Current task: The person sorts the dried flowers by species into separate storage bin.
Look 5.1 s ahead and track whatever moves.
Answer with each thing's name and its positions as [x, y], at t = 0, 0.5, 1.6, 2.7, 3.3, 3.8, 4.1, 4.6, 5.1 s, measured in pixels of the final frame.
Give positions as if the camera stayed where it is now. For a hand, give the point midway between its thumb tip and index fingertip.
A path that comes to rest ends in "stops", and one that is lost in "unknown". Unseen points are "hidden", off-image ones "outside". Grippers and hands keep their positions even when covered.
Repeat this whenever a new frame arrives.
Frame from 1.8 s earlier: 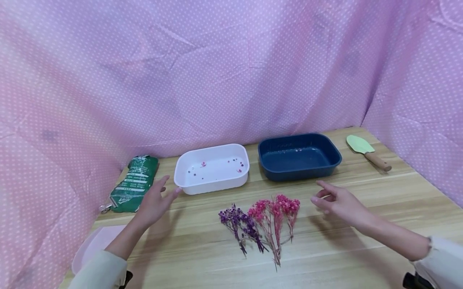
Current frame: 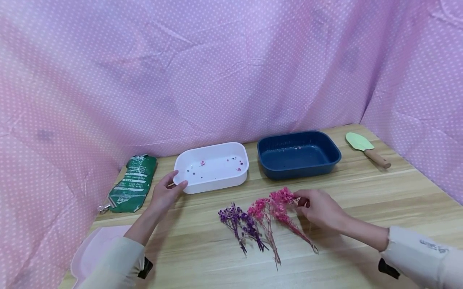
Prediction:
short pink dried flower sprig: [287, 201] [285, 184] [248, 154] [223, 151] [229, 164] stops
right hand: [294, 206] [289, 190] [248, 159] [224, 156] [241, 157] [277, 175] [292, 184] [301, 199] [303, 210]

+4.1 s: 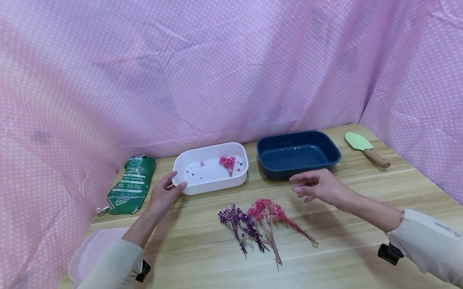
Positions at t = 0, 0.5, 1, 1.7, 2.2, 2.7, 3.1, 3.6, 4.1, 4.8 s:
pink dried flower sprig with pink stems: [286, 219] [286, 219] [286, 219] [285, 219] [291, 206] [284, 193] [270, 177] [265, 171] [251, 160] [227, 141]
right hand: [292, 185] [301, 199] [303, 210] [288, 228] [294, 216] [283, 200] [270, 185] [265, 179] [250, 166] [226, 148]

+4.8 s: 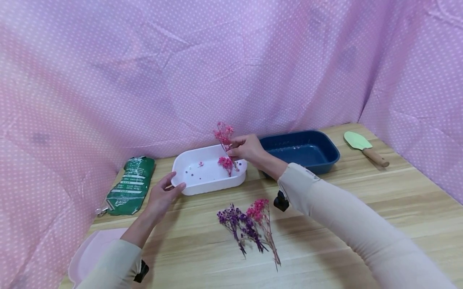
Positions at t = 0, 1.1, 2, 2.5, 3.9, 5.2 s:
pink dried flower sprig with pink stems: [226, 141] [213, 167] [204, 178] stops
pink dried flower sprig with tan stems: [263, 222] [263, 222] [263, 222] [263, 222] [263, 222] [267, 205]
right hand: [224, 148] [218, 161] [251, 172] [267, 184] [275, 220] [275, 213]

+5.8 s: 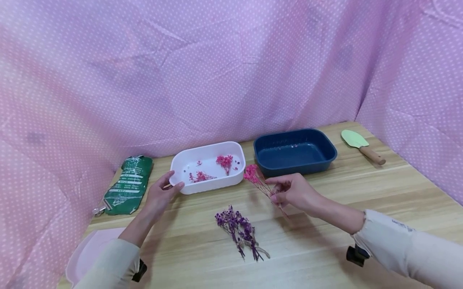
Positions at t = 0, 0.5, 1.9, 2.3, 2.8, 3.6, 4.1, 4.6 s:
pink dried flower sprig with tan stems: [260, 184] [246, 164] [215, 152] [206, 170] stops
right hand: [268, 192] [251, 171] [219, 153] [228, 149] [276, 153] [326, 155] [337, 151] [337, 146]

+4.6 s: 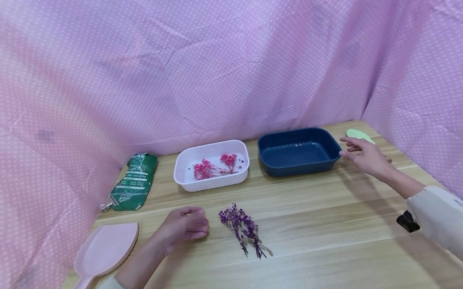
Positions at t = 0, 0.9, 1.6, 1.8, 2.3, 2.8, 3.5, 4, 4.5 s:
purple dried flower sprig: [233, 222] [233, 222] [237, 220] [238, 220] [232, 210] [237, 201] [242, 202] [246, 206] [249, 208]
purple dried flower sprig: [250, 229] [250, 229] [250, 229] [256, 227] [251, 225] [254, 214] [259, 205] [263, 208] [266, 206]
small dark purple dried flower sprig: hidden hidden hidden hidden hidden [243, 228] [250, 230] stops
left hand: [201, 213] [225, 232] [238, 234] [234, 237] [231, 225] [239, 214] [249, 216] [254, 214] [251, 210]

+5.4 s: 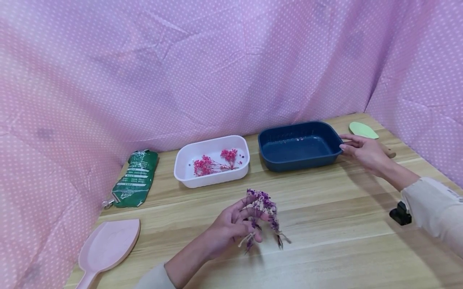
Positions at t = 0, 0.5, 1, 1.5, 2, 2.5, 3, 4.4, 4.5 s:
purple dried flower sprig: [255, 210] [255, 206] [254, 204] [253, 193] [257, 168] [263, 152] [272, 135] [294, 143] [294, 143]
purple dried flower sprig: [273, 218] [267, 194] stops
small dark purple dried flower sprig: [250, 240] [250, 239] [258, 238] [259, 222] [247, 219] stops
left hand: [254, 213] [252, 211] [258, 219] [257, 204] [263, 180] [269, 162] [278, 146] [275, 153] [272, 157]

